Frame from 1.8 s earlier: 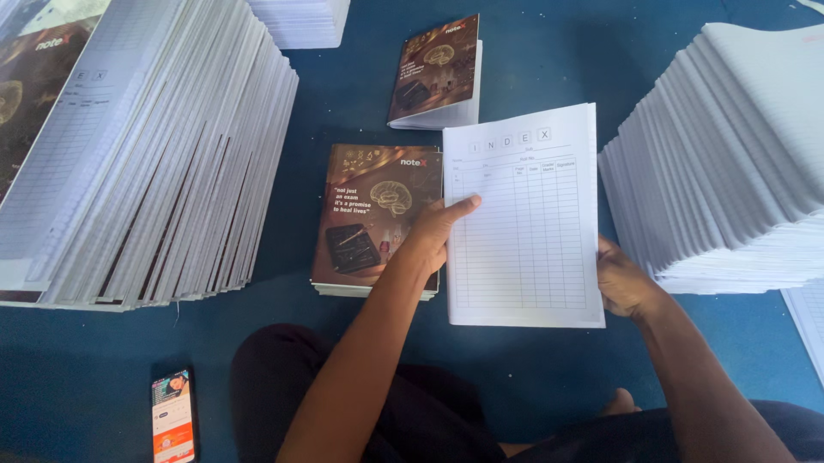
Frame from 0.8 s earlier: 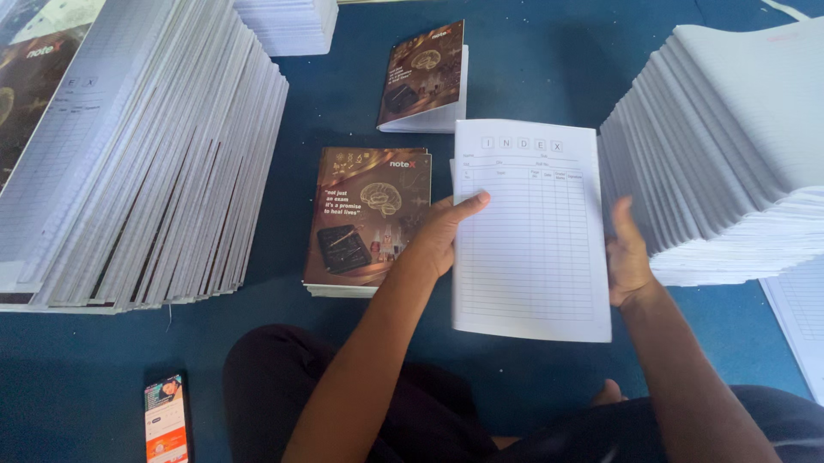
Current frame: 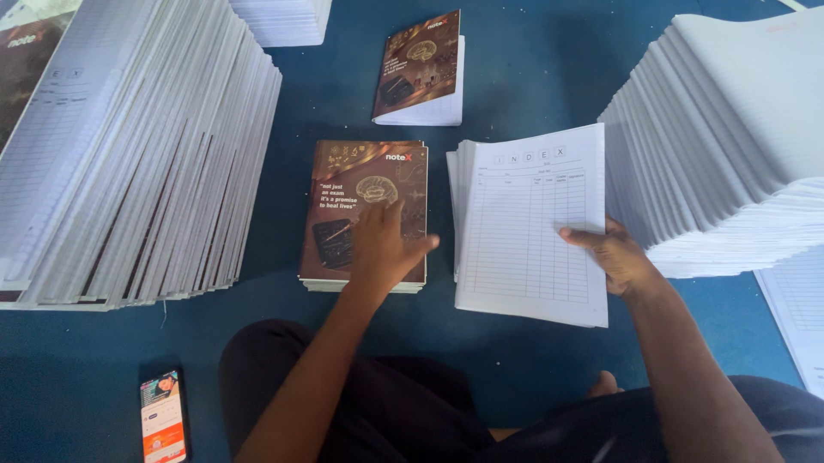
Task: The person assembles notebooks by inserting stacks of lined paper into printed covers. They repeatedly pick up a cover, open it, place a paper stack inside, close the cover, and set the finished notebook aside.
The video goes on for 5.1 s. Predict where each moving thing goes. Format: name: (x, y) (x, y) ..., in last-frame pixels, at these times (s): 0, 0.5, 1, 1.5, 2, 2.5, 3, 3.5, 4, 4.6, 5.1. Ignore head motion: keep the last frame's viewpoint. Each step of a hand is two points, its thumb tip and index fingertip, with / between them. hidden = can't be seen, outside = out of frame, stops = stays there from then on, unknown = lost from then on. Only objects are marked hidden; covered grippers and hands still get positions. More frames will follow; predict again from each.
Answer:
white paper stack with index page: (534, 226) (536, 232) (536, 234) (521, 235) (554, 231) (575, 224) (567, 227) hidden hidden hidden hidden
brown noteX notebook cover: (364, 211) (378, 216) (379, 213) (403, 210) (469, 225) (485, 223) (482, 238) (495, 243) (497, 239) (504, 236) (504, 226)
left hand: (435, 243)/(398, 200) (411, 289)/(413, 252) (406, 263)/(404, 260) (431, 260)/(426, 257) (494, 296)/(491, 289) (414, 222)/(404, 207) (417, 227)/(430, 220) (428, 230)/(441, 218) (429, 231)/(440, 218) (432, 231)/(447, 226) (433, 229)/(447, 230)
right hand: (559, 234)/(563, 215) (562, 241)/(565, 221) (561, 243)/(566, 223) (545, 240)/(549, 224) (542, 242)/(543, 226) (555, 236)/(552, 219) (542, 249)/(539, 231) (541, 256)/(538, 234) (542, 253)/(540, 235) (549, 247)/(544, 235) (548, 262)/(549, 239)

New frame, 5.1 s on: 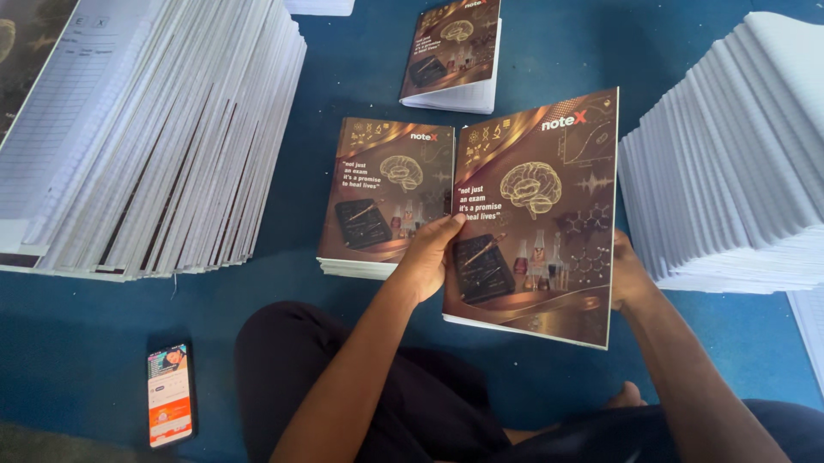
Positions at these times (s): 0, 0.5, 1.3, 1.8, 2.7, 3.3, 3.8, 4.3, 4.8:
brown noteX notebook cover: (532, 219) (530, 224) (509, 185) (479, 140) (457, 4) (457, 24) (457, 32) stops
left hand: (460, 216)/(473, 219) (466, 222)/(476, 218) (450, 180)/(457, 181) (422, 144)/(434, 143) (416, 137)/(426, 154) (418, 132)/(427, 150) stops
right hand: (570, 259)/(572, 236) (576, 250)/(592, 229) (597, 197)/(563, 187) (529, 199)/(523, 173) (490, 33)/(488, 23) (488, 49)/(486, 46) (485, 58)/(488, 59) (483, 65)/(499, 69) (500, 44)/(514, 53)

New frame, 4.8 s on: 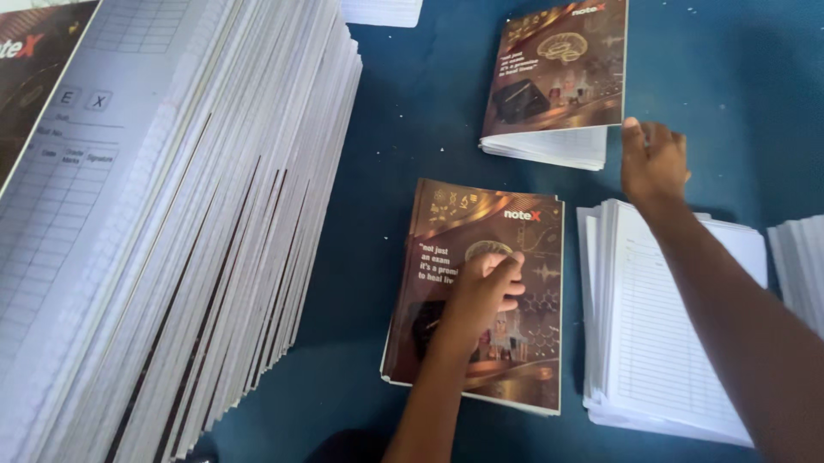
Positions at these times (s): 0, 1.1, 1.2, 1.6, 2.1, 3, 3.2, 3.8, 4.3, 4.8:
brown noteX notebook cover: (479, 291) (495, 319) (488, 321) (499, 323) (479, 318) stops
folded white index sheet: (682, 319) (682, 319) (682, 319) (682, 319) (682, 319) (664, 328) (674, 334) (653, 316) (625, 326) (697, 363)
left hand: (519, 255)/(518, 263) (487, 345)/(449, 301) (494, 354)/(454, 307) (559, 461)/(515, 366) (563, 440)/(546, 372) (608, 461)/(631, 410) (625, 448)/(640, 407) (635, 330)/(623, 343) (617, 359)/(605, 357) (695, 327)/(673, 355)
right hand: (629, 126)/(638, 131) (556, 399)/(560, 356) (555, 400)/(562, 358) (580, 388)/(563, 357) (683, 434)/(726, 402) (676, 430)/(733, 406) (681, 432)/(719, 392) (680, 452)/(703, 387) (673, 434)/(677, 393) (781, 448)/(768, 401)

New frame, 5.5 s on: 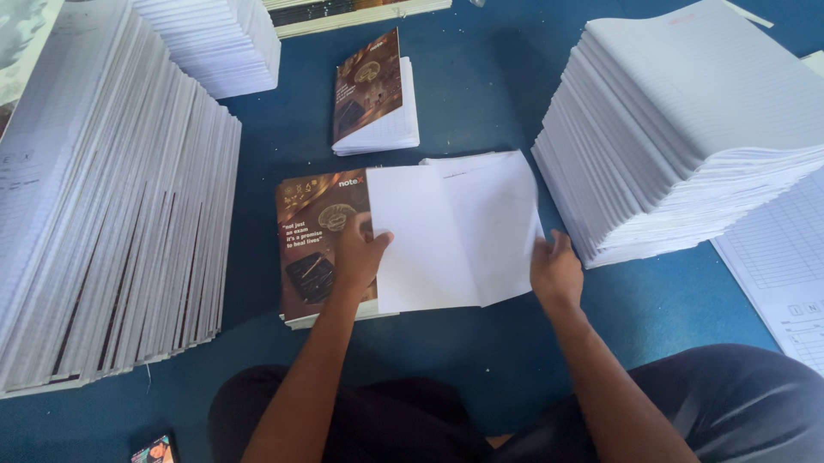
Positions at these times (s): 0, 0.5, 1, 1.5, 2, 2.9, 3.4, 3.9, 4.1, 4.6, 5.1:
folded white index sheet: (457, 234) (455, 238) (478, 246) (491, 246) (491, 246) (491, 246) (491, 246) (440, 242) (430, 239) (440, 227) (485, 224)
folded bundle of lined paper: (706, 75) (706, 75) (706, 75) (706, 75) (708, 83) (636, 158) (606, 172) (538, 187) (521, 198) (509, 225) (534, 219)
left hand: (392, 232)/(377, 214) (365, 240)/(342, 213) (456, 236)/(456, 223) (599, 173)/(599, 176) (649, 120)/(639, 143) (575, 184)/(582, 184) (531, 216)/(538, 218) (416, 273)/(361, 243) (399, 277)/(359, 243) (410, 249)/(407, 231) (456, 238)/(452, 230)
right hand: (540, 238)/(553, 231) (558, 226)/(573, 237) (586, 189)/(618, 186) (690, 170)/(718, 132) (693, 163)/(703, 138) (716, 174)/(725, 185) (647, 200)/(651, 176) (558, 205)/(562, 186) (541, 218)/(550, 203) (525, 234)/(536, 224) (531, 238)/(531, 230)

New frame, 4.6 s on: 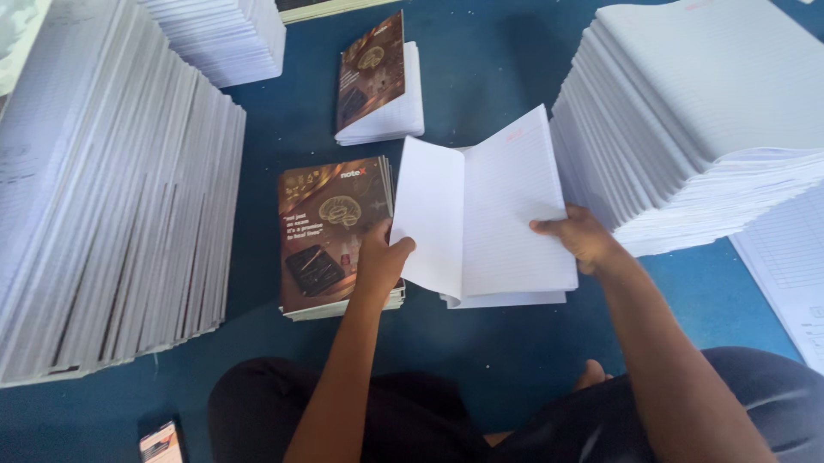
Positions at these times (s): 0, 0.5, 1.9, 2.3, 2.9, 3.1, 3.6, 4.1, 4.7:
folded white index sheet: (440, 221) (488, 217) (477, 206) (471, 207) (465, 212) (460, 217) (447, 227) (442, 217) (438, 230)
folded bundle of lined paper: (515, 215) (542, 207) hidden hidden hidden hidden hidden hidden hidden
left hand: (411, 241)/(409, 222) (460, 229)/(455, 221) (427, 205)/(437, 198) (424, 200)/(434, 193) (423, 202)/(436, 205) (424, 205)/(436, 208) (425, 213)/(435, 214) (435, 206)/(444, 200) (433, 210)/(444, 204)
right hand: (531, 225)/(543, 215) (536, 230)/(537, 221) (530, 228)/(526, 218) (529, 229)/(525, 217) (522, 235)/(519, 225) (518, 240)/(515, 227) (516, 245)/(511, 238) (512, 217)/(498, 220) (569, 192)/(513, 215)

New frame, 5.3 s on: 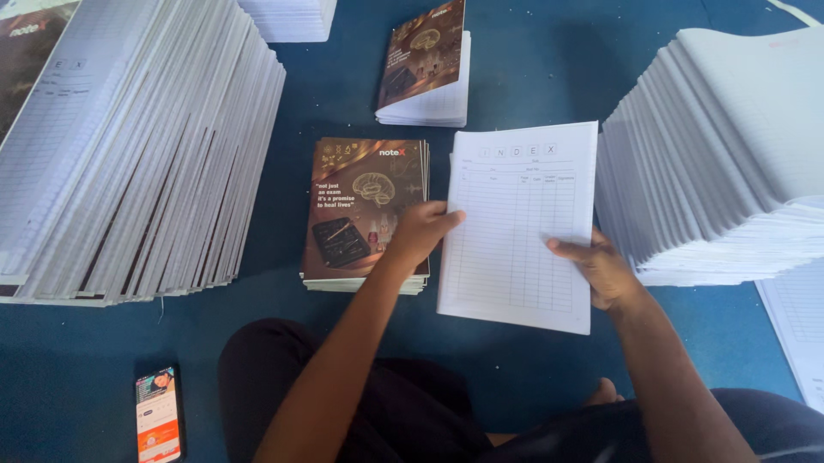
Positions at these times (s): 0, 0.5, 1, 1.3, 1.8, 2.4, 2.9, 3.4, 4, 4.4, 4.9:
brown noteX notebook cover: (366, 208) (366, 210) (363, 209) (364, 208) (369, 213) (367, 206) (405, 215) (436, 229) (462, 240) stops
folded white index sheet: (519, 226) (533, 224) (534, 225) (536, 224) (540, 222) (501, 219) (515, 218) (533, 231) hidden hidden hidden
left hand: (462, 217)/(457, 213) (432, 283)/(421, 241) (417, 258)/(412, 257) (422, 249)/(400, 259) (407, 232)/(396, 253) (421, 230)/(411, 246) (467, 267)/(448, 270) (500, 299)/(489, 288) (402, 225)/(402, 205) stops
right hand: (545, 243)/(551, 223) (554, 239)/(559, 216) (558, 238)/(565, 221) (561, 238)/(567, 219) (562, 235)/(570, 214) (516, 237)/(525, 214) (498, 243)/(508, 226) (502, 259)/(502, 236) (508, 253)/(506, 238) stops

